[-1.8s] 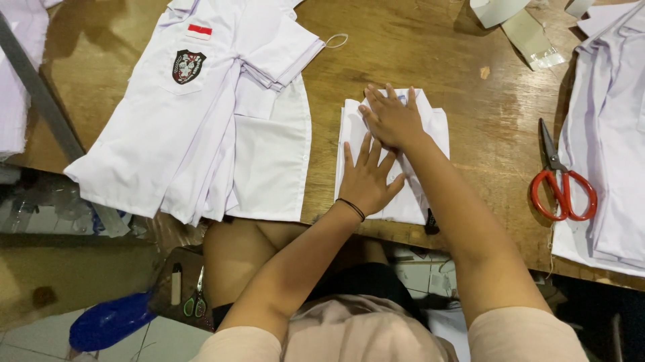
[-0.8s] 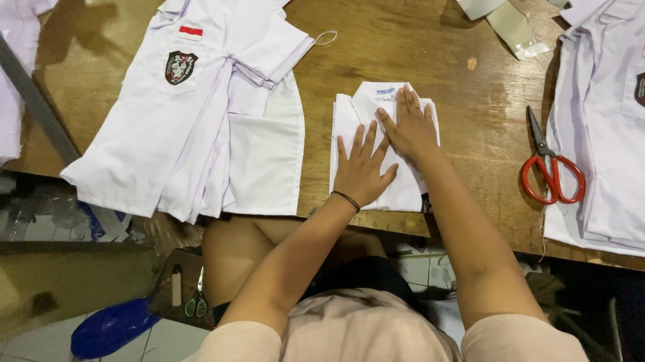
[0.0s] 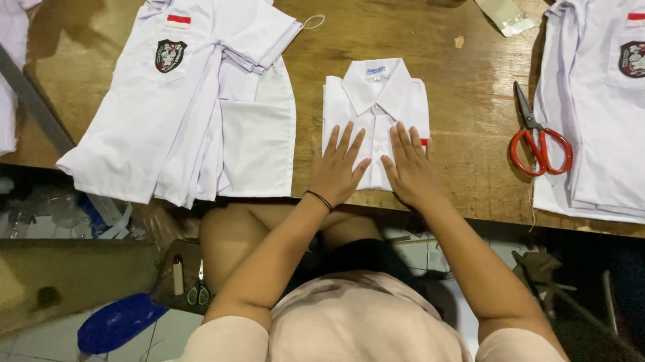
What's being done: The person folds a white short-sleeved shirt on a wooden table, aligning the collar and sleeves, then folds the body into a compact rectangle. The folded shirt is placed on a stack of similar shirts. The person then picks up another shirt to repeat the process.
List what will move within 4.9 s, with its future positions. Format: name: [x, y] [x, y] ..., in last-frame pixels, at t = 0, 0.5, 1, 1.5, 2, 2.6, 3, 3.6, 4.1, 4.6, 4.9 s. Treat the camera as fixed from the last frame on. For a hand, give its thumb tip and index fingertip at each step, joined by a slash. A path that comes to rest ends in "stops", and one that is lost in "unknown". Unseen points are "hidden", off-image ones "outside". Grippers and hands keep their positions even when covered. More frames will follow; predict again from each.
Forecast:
left hand: [369, 160]/[362, 131] [331, 161]/[328, 137] [368, 161]/[353, 133] [383, 117]/[371, 85] [370, 109]/[347, 85] [360, 87]/[337, 62] [365, 95]/[343, 71] [346, 91]/[328, 65] [381, 133]/[363, 103] [337, 128]/[317, 102] [377, 139]/[367, 109]
right hand: [382, 158]/[391, 131] [418, 160]/[432, 136] [387, 167]/[399, 139] [383, 118]/[394, 95] [386, 110]/[403, 92] [393, 87]/[406, 69] [379, 92]/[398, 69] [405, 97]/[424, 71] [379, 129]/[387, 105] [420, 126]/[436, 106] [376, 142]/[382, 116]

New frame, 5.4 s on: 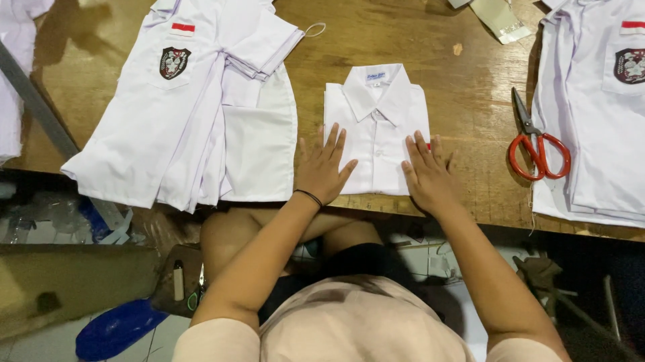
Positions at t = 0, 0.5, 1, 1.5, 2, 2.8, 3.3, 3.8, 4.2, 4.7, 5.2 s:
left hand: [358, 160]/[343, 132] [378, 133]/[364, 102] [358, 137]/[336, 111] [386, 116]/[371, 86] [372, 118]/[350, 92] [372, 109]/[360, 87] [334, 115]/[315, 89] [368, 180]/[358, 149] [327, 178]/[313, 152] [323, 134]/[305, 128] [335, 131]/[328, 118]
right hand: [403, 164]/[409, 140] [384, 134]/[394, 109] [396, 136]/[406, 115] [383, 117]/[388, 92] [383, 118]/[392, 97] [376, 108]/[379, 90] [414, 112]/[425, 94] [383, 178]/[392, 150] [425, 178]/[433, 161] [426, 138]/[431, 133] [422, 129]/[420, 132]

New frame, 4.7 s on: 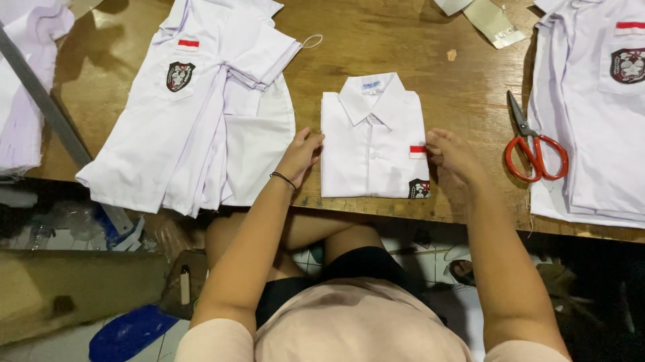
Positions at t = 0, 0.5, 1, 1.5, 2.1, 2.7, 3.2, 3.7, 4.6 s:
folded white shirt: [373, 138] [378, 140] [395, 105] [408, 46] [404, 45] [398, 47] [410, 43] stops
left hand: [325, 135]/[308, 130] [336, 132]/[331, 120] [349, 103]/[346, 89] [366, 50]/[362, 35] [359, 52]/[354, 36] [360, 86]/[358, 70] [375, 153]/[378, 138] [383, 161]/[384, 147] [382, 168]/[384, 155]
right hand: [426, 136]/[432, 133] [423, 128]/[421, 131] [441, 104]/[444, 93] [448, 50]/[455, 32] [444, 47]/[449, 31] [436, 71]/[450, 54] [409, 147]/[421, 125] [412, 160]/[423, 146] [412, 164]/[421, 151]

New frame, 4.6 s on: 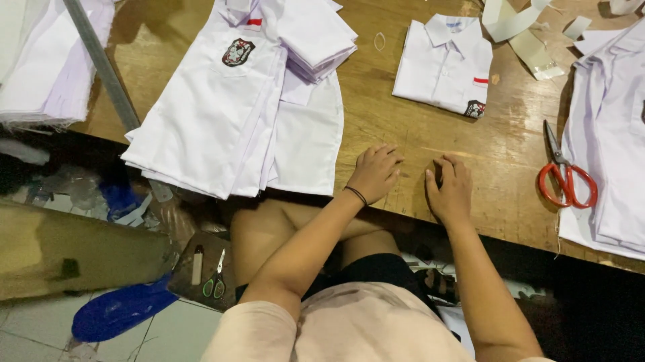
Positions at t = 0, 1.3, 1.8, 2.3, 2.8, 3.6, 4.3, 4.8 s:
white short-sleeved shirt: [237, 96] [237, 96] [237, 96] [222, 82] [240, 39] [380, 11] [547, 121] [470, 166]
left hand: [399, 171]/[402, 160] [324, 93]/[329, 76] [242, 9]/outside outside outside outside [481, 86]/[496, 74] [439, 44]/[422, 34]
right hand: [427, 173]/[436, 162] [389, 124]/[393, 125] [291, 8]/[293, 4] outside outside outside outside [611, 162]/[539, 129]

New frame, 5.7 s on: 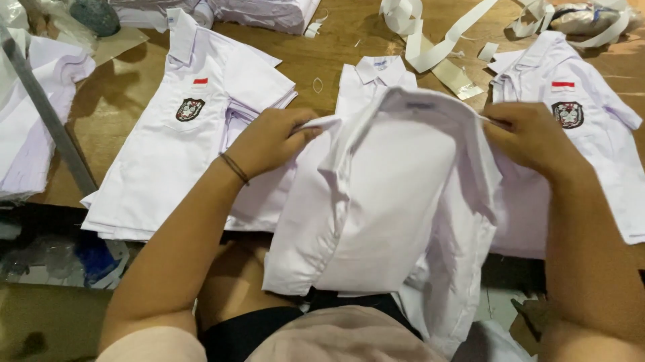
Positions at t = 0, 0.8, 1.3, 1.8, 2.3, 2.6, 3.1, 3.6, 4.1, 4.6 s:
white short-sleeved shirt: [388, 206] [358, 217] [358, 218] [359, 215] [361, 210] [360, 207] [359, 200] [345, 201] [347, 195] [347, 195]
left hand: [317, 130]/[313, 136] [299, 142]/[297, 130] [396, 163]/[391, 144] [353, 155]/[365, 153] [353, 158]/[364, 150] [372, 137]/[351, 109] [362, 134]/[340, 116] [336, 136]/[311, 120] [371, 171]/[364, 148] [370, 180]/[357, 146]
right hand: [481, 122]/[493, 142] [393, 141]/[404, 144] [387, 142]/[395, 144] [392, 139]/[405, 144] [444, 146]/[453, 154] [452, 159]/[456, 153] [467, 155]/[467, 151] [452, 144]/[450, 140] [376, 162]/[379, 145] [397, 150]/[406, 135]

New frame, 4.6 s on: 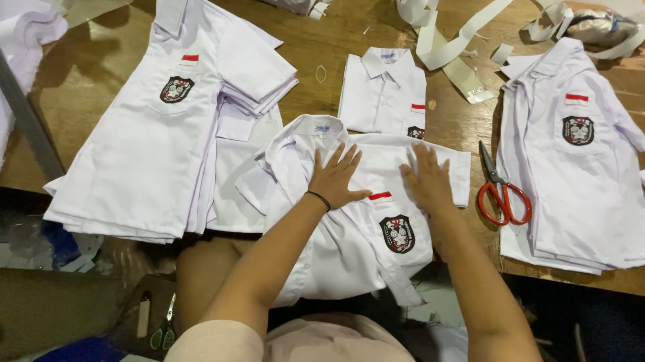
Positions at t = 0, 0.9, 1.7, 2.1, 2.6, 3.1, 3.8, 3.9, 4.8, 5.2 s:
right hand: [402, 163]/[412, 146] [435, 169]/[450, 156] [357, 165]/[360, 145] [394, 162]/[402, 142] [432, 152]/[453, 140] [353, 172]/[353, 152] [419, 166]/[429, 148] [424, 164]/[436, 148] [368, 173]/[369, 155] [413, 168]/[418, 150]

